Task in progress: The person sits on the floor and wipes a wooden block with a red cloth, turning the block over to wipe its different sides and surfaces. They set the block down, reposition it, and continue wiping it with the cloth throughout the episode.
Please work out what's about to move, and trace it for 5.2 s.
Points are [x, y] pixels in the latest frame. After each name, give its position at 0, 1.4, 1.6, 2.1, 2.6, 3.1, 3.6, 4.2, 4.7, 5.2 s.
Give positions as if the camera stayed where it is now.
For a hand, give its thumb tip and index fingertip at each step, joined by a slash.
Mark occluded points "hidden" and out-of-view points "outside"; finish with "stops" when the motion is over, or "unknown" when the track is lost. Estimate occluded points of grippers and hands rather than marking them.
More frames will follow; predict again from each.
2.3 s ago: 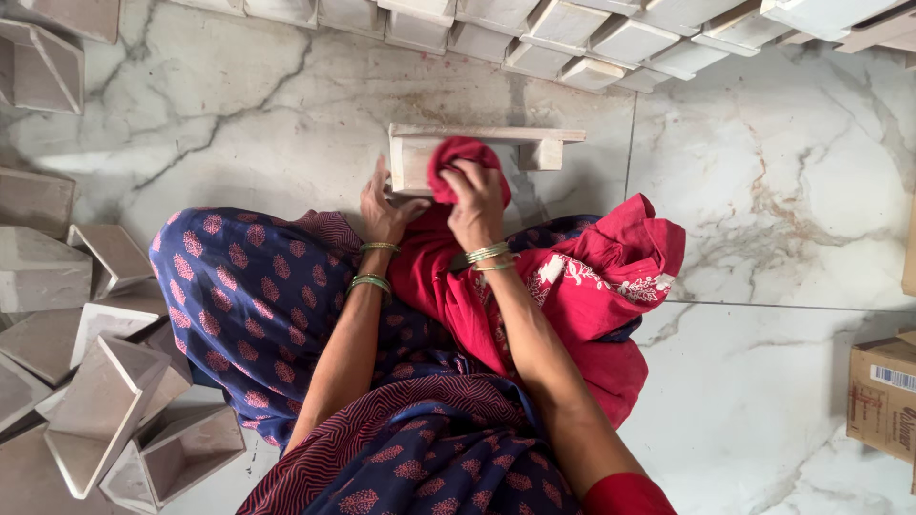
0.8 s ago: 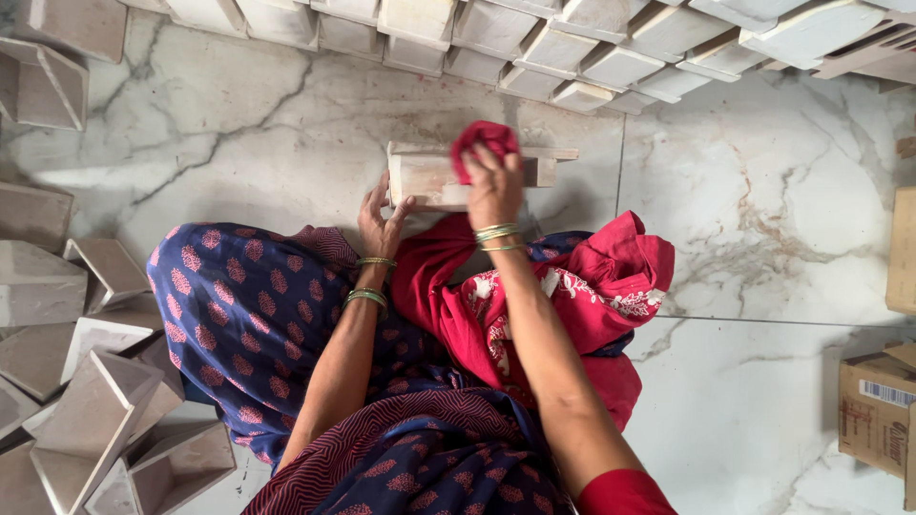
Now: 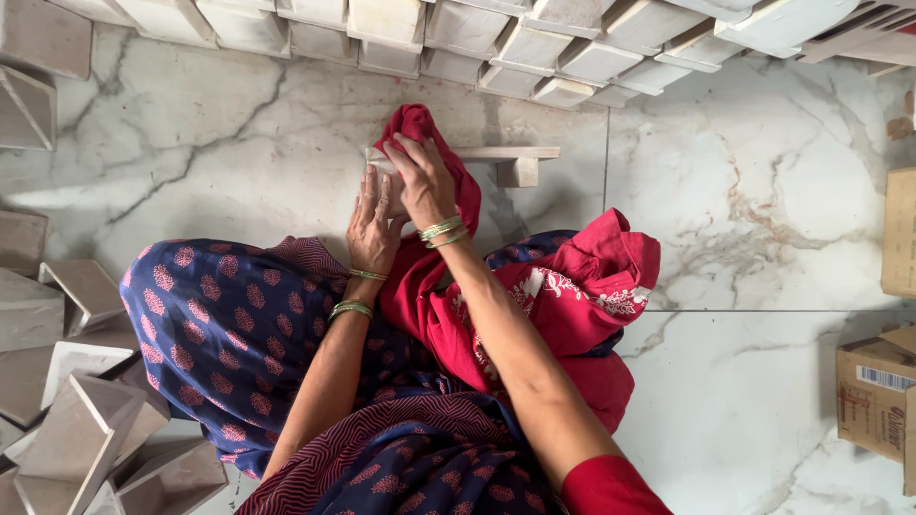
red cloth with white embroidery: [508, 286] [504, 298] [512, 299] [512, 293] [506, 292] [516, 298] [505, 301] [514, 298] [517, 295] [499, 312]
pale wooden block holder: [455, 169] [449, 182] [450, 181] [468, 173] [452, 187] [472, 199] [465, 195] [457, 199] [471, 203] [461, 192]
left hand: [405, 220]/[387, 175] [413, 220]/[389, 178] [415, 213]/[377, 170] [404, 198]/[369, 155] [420, 228]/[394, 160] [409, 219]/[383, 186] [403, 232]/[409, 191] [396, 231]/[408, 194] [409, 234]/[399, 195] [423, 238]/[395, 192]
right hand: [408, 166]/[388, 141] [512, 236]/[511, 204] [547, 223]/[541, 196] [407, 185]/[399, 161] [547, 179]/[549, 148] [393, 198]/[383, 182] [505, 172]/[499, 157] [540, 182]/[538, 167] [403, 185]/[383, 168] [493, 212]/[479, 191]

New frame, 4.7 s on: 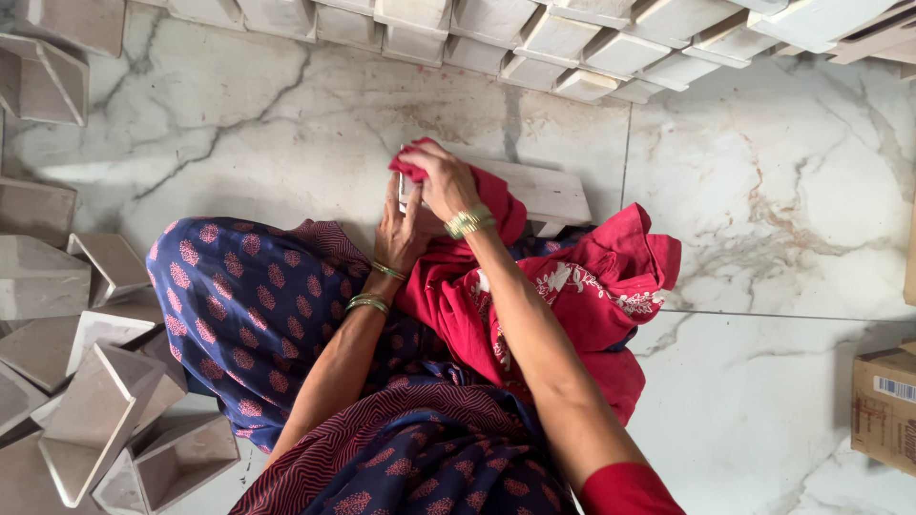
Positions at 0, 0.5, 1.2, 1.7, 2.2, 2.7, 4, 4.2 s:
red cloth with white embroidery: [532, 286] [514, 301] [521, 285] [522, 281] [521, 286] [510, 284] [513, 270] [511, 272]
pale wooden block holder: [490, 193] [480, 181] [469, 173] [471, 207] [470, 197] [473, 194] hidden hidden
left hand: [426, 222]/[418, 182] [440, 226]/[415, 179] [423, 220]/[401, 155] [438, 231]/[388, 167] [417, 171]/[402, 170] [438, 227]/[412, 153] [5, 283]/outside outside
right hand: [423, 172]/[404, 154] [512, 202]/[498, 179] [563, 179]/[562, 146] [572, 178]/[573, 159] [564, 177]/[573, 160] [515, 213]/[514, 201] [552, 206]/[557, 188] [550, 206]/[552, 192]

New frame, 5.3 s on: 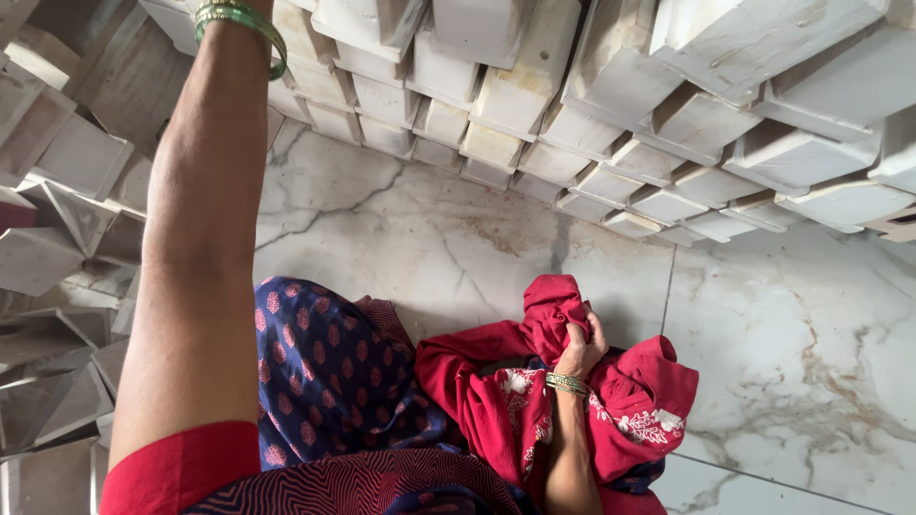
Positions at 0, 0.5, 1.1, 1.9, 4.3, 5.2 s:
red cloth with white embroidery: [537, 379] [535, 375] [534, 381] [534, 381] [524, 389] [530, 400]
pale wooden block holder: hidden hidden hidden hidden [602, 110] [533, 279]
right hand: [574, 321]/[580, 309] [571, 318]/[576, 305] [570, 316]/[575, 303] [543, 317]/[548, 303] [535, 313]/[540, 300] [513, 346]/[504, 332]

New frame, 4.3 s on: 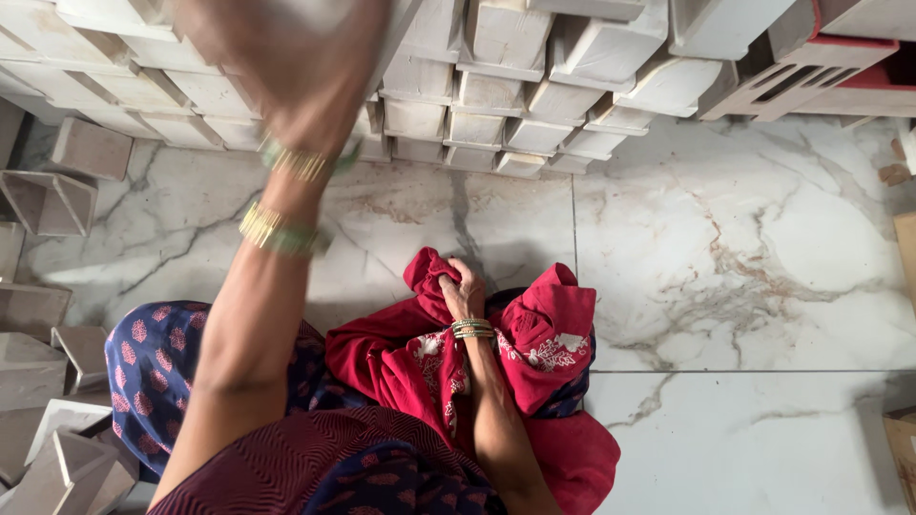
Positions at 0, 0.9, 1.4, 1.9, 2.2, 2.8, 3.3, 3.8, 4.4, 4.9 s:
red cloth with white embroidery: [451, 351] [453, 360] [455, 372] [443, 353] [461, 351] [452, 351] [472, 344] [464, 347] [476, 345] [482, 358]
pale wooden block holder: [336, 29] [397, 237] [398, 235] [408, 238] [418, 235] [418, 235] [401, 238] [403, 234] [407, 231] [411, 230]
left hand: [320, 32]/outside [405, 274]/[376, 214] [380, 279]/[318, 211] [385, 277]/[344, 220] [383, 276]/[355, 231] [377, 266]/[352, 232] [373, 282]/[330, 224] [397, 270]/[385, 213] stops
right hand: [443, 274]/[447, 260] [424, 311]/[414, 301] [432, 303]/[422, 291] [442, 250]/[447, 224] [365, 245]/[359, 220] [365, 249]/[353, 231] [512, 244]/[509, 225] [469, 229]/[464, 208] [498, 209]/[487, 189] [505, 265]/[498, 256]

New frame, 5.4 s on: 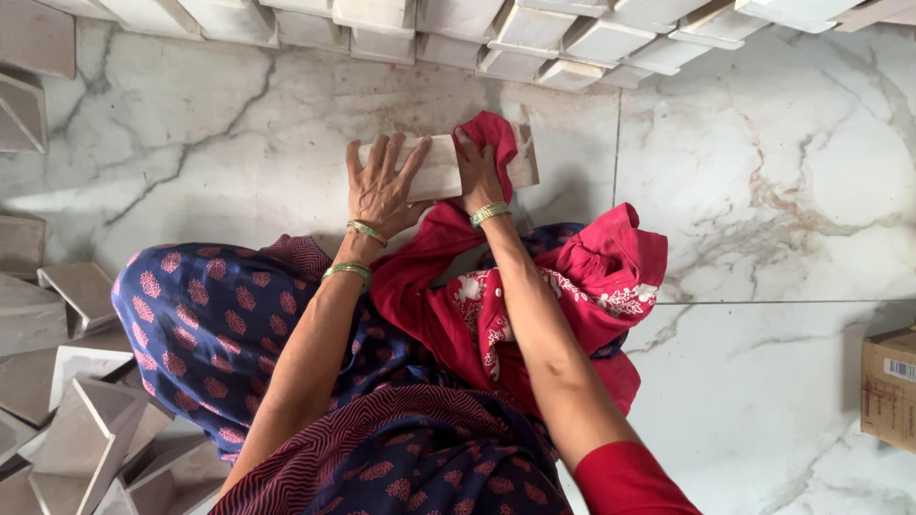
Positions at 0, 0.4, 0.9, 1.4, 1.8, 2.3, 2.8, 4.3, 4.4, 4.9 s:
red cloth with white embroidery: [494, 293] [498, 302] [495, 294] [487, 307] [506, 314] [493, 306] [471, 267] [436, 274] [437, 274] [461, 282]
pale wooden block holder: [444, 166] [446, 164] [446, 162] [451, 163] [450, 161] [442, 166] [445, 159] [416, 173] stops
left hand: [435, 205]/[426, 136] [438, 205]/[425, 137] [437, 202]/[423, 136] [430, 203]/[395, 133] [422, 206]/[390, 138] [401, 219]/[347, 132] [393, 190]/[371, 145] [363, 207]/[373, 186] [368, 207]/[378, 194] [380, 210]/[327, 133]
right hand: [456, 173]/[443, 146] [496, 206]/[479, 176] [467, 175]/[459, 138] [474, 208]/[493, 177] [400, 198]/[447, 192] [409, 255]/[419, 222] [356, 184]/[358, 147] [438, 204]/[439, 181] [431, 208]/[441, 177] [457, 171]/[477, 136]

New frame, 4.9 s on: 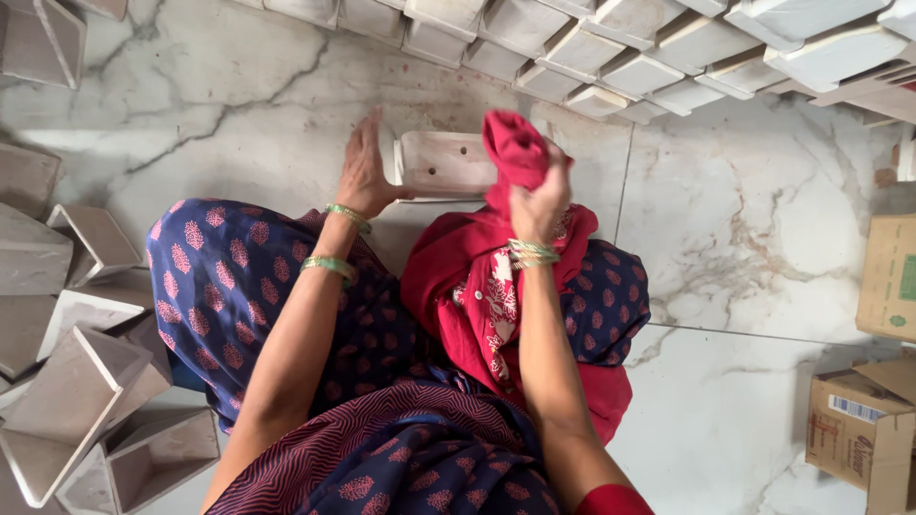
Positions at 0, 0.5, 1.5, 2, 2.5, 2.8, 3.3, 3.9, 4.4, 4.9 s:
red cloth with white embroidery: [494, 272] [503, 267] [467, 263] [484, 265] [467, 262] [485, 268] [495, 272] [482, 282] [489, 271] [485, 270]
left hand: [415, 196]/[380, 115] [432, 198]/[418, 132] [433, 194]/[405, 135] [438, 190]/[411, 138] [438, 191]/[409, 141] [430, 173]/[421, 134] [433, 185]/[421, 136] [433, 183]/[420, 141] [435, 197]/[415, 135] [436, 197]/[412, 134]
right hand: [504, 166]/[529, 137] [413, 191]/[399, 150] [406, 125]/[409, 118] [436, 124]/[445, 119] [440, 143]/[448, 112] [427, 202]/[405, 176] [438, 204]/[424, 167] [476, 222]/[453, 195] [492, 191]/[483, 149] [473, 182]/[466, 142]

